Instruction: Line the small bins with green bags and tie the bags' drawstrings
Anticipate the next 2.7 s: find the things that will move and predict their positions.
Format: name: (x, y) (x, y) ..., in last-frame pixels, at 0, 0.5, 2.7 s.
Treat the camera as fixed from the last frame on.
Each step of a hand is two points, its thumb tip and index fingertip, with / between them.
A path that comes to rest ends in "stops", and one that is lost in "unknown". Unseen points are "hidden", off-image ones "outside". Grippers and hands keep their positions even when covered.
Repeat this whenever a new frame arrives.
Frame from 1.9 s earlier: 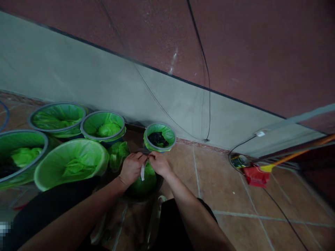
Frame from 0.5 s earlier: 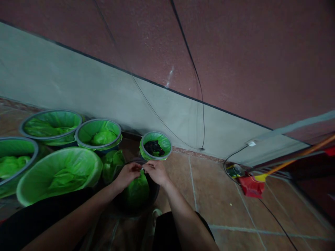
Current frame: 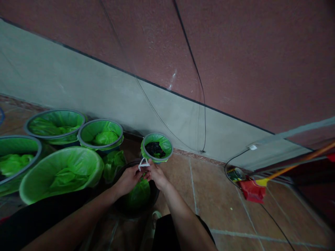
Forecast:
left hand: (144, 172)/(145, 176) (140, 172)/(138, 171) (137, 173)/(136, 177)
right hand: (148, 157)/(142, 167) (143, 174)/(141, 177) unknown

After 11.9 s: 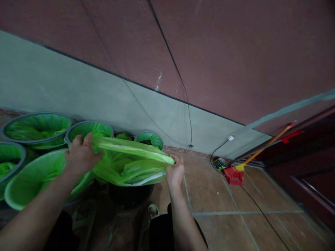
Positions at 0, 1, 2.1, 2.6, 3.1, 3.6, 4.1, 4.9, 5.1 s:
empty green drawstring bag: (132, 162) (130, 162) (117, 167) (113, 158) (103, 159) (123, 161) (125, 163) (133, 167) (146, 166)
left hand: (100, 149)/(89, 134) (116, 151)/(119, 150) (129, 158)/(138, 148) (82, 137)/(85, 127) (78, 140)/(77, 127) (96, 141)/(96, 132) (140, 167)/(141, 154) (139, 178)/(142, 159) unknown
right hand: (170, 165)/(168, 156) (138, 179)/(140, 173) (147, 166)/(148, 167) (162, 167)/(162, 161) (155, 171)/(151, 170) (180, 170)/(177, 164) (140, 163)/(140, 166) (168, 156)/(166, 157) (195, 156)/(195, 158)

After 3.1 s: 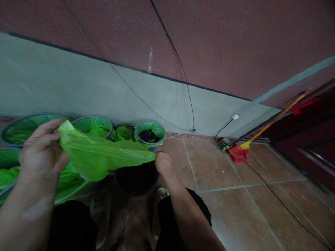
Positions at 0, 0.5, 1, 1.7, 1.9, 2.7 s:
empty green drawstring bag: (102, 153) (124, 153) (126, 155) (135, 157) (148, 155) (156, 164)
left hand: (68, 136)/(63, 123) (89, 136)/(88, 126) (142, 157)/(142, 144) (143, 168)/(144, 149) unknown
right hand: (159, 159)/(155, 158) (183, 155)/(181, 150) (142, 154)/(142, 156) (169, 143)/(168, 144) (198, 140)/(198, 141) (201, 142)/(201, 145)

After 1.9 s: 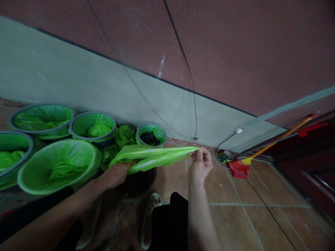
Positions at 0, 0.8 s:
empty green drawstring bag: (147, 158) (153, 167)

